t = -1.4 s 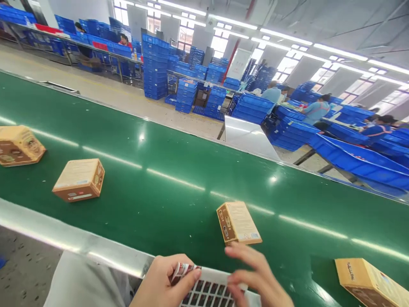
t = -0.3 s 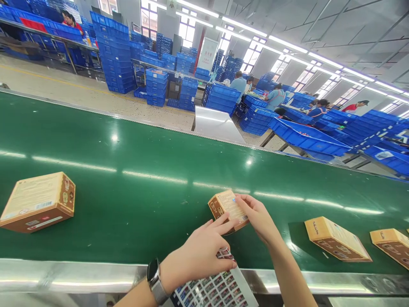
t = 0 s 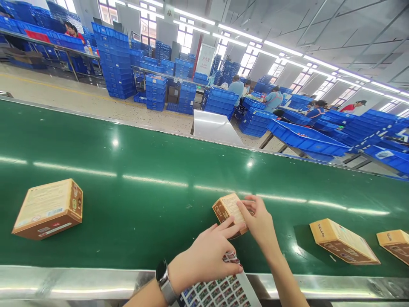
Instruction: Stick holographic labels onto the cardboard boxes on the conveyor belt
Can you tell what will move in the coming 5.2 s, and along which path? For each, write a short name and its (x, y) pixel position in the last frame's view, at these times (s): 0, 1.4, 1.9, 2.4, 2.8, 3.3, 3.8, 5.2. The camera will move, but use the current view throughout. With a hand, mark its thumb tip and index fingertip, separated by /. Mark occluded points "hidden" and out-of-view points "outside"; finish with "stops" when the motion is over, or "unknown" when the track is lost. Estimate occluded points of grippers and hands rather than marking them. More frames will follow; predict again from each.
sheet of holographic labels: (217, 290) hidden hidden (181, 247) (167, 283) (178, 295) (191, 302) outside
tan and brown cardboard box: (100, 200) (100, 200) (100, 200) (100, 200) (100, 200) (100, 200) (100, 200) (159, 219)

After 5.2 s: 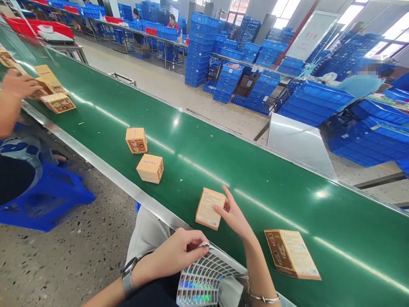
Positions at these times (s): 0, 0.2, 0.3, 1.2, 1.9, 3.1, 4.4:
sheet of holographic labels: (208, 280) (210, 275) (211, 274) (224, 273) (230, 281) (222, 278) (232, 284)
tan and brown cardboard box: (210, 208) (215, 202) (215, 202) (238, 215) (251, 225) outside outside
tan and brown cardboard box: (150, 168) (150, 168) (150, 168) (150, 168) (150, 168) (212, 216) (238, 225)
left hand: (208, 251)/(205, 259) (210, 237)/(202, 247) (210, 234)/(199, 244) (230, 249)/(227, 258) (247, 261)/(243, 272) (213, 240)/(208, 251) (230, 246)/(219, 259)
right hand: (214, 203)/(220, 185) (223, 203)/(228, 190) (228, 207)/(227, 199) (257, 214)/(250, 215) (262, 219)/(258, 222) (216, 203)/(215, 189) (244, 241)/(241, 246)

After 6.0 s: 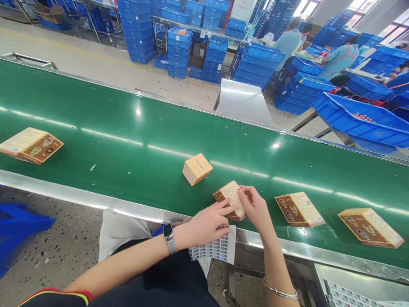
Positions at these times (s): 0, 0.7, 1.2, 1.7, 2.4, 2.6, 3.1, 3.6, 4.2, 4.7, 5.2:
sheet of holographic labels: (215, 246) (197, 244) (176, 231) (176, 234) (179, 240) (174, 240) (175, 239) (192, 248) (200, 244) (190, 243) (180, 226)
tan and brown cardboard box: (231, 200) (320, 218) stops
tan and brown cardboard box: (197, 169) (210, 172) (194, 192) (194, 192) (194, 192) (194, 192) (194, 192) (224, 199) (236, 202) (254, 204) (254, 204)
left hand: (228, 232)/(225, 243) (189, 218)/(187, 231) (162, 198)/(168, 206) (176, 209)/(180, 192) (187, 218)/(188, 220) (184, 218)/(189, 222) (187, 214)/(187, 224) (215, 240)/(210, 241) (225, 238)/(220, 242) (209, 222)/(207, 228) (181, 216)/(176, 219)
right hand: (237, 190)/(240, 194) (207, 180)/(228, 160) (191, 175)/(188, 171) (187, 204)/(191, 193) (191, 217)/(188, 221) (192, 217)/(191, 221) (203, 216)/(192, 217) (240, 195)/(237, 195) (246, 196)/(248, 199) (243, 198)/(243, 196) (197, 215)/(200, 213)

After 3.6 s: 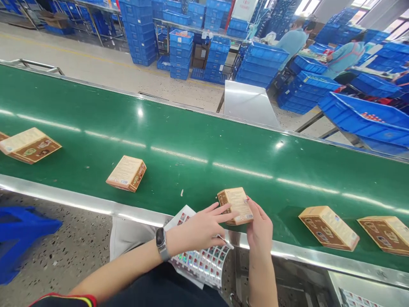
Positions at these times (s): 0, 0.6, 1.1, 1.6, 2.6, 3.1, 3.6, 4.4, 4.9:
sheet of holographic labels: (201, 254) (209, 250) (201, 249) (191, 232) (191, 257) (192, 257) (191, 249) (219, 262) (230, 264)
tan and brown cardboard box: (235, 206) (248, 209) (274, 216) stops
tan and brown cardboard box: (127, 173) (127, 173) (127, 173) (127, 173) (127, 173) (127, 173) (127, 173) (223, 198) (234, 201)
left hand: (225, 245)/(219, 247) (235, 243)/(230, 247) (219, 228)/(217, 233) (190, 222)/(186, 225) (188, 232)/(186, 238) (192, 236)/(188, 240) (189, 232)/(184, 242) (209, 254)/(200, 252) (226, 257)/(215, 256)
right hand: (248, 199)/(245, 199) (255, 200)/(257, 204) (253, 204)/(252, 201) (208, 221)/(210, 219) (202, 236)/(203, 237) (196, 230)/(197, 242) (212, 233)/(207, 229) (227, 197)/(244, 178) (247, 198)/(241, 203)

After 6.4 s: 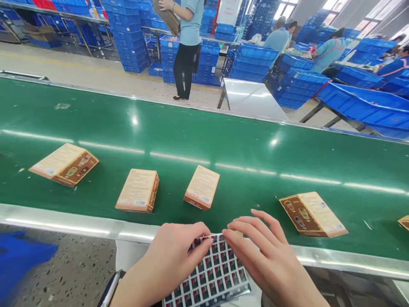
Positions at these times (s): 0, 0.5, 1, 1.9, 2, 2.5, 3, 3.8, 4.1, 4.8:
sheet of holographic labels: (210, 273) (214, 273) (227, 267) (252, 271) (249, 275) (233, 278) (227, 271) (246, 277) (253, 280) (226, 262)
tan and brown cardboard box: (202, 188) (219, 191) (224, 207) (246, 211) (316, 218) stops
left hand: (209, 239)/(209, 251) (216, 272)/(213, 274) (221, 255)/(215, 259) (244, 260)/(236, 268) (236, 259)/(232, 267) (223, 260)/(229, 263) (221, 244)/(227, 251) (238, 262)/(234, 268) (246, 264)/(244, 269) (215, 244)/(217, 249)
right hand: (240, 234)/(223, 237) (230, 188)/(240, 163) (237, 190)/(232, 193) (268, 195)/(270, 196) (269, 207)/(264, 204) (242, 248)/(230, 253) (249, 249)/(239, 254) (263, 198)/(260, 201) (267, 197)/(272, 201) (235, 241)/(228, 229)

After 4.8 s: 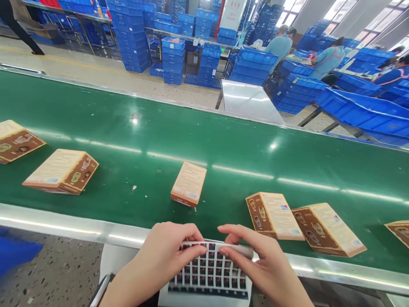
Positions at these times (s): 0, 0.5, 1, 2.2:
sheet of holographic labels: (210, 269) (200, 272) (204, 282) (217, 284)
left hand: (201, 249)/(202, 255) (198, 237)/(201, 250) (214, 283)/(209, 283) (219, 267)/(216, 271)
right hand: (221, 246)/(214, 233) (223, 245)/(212, 252) (211, 195)/(217, 163) (252, 191)/(266, 189)

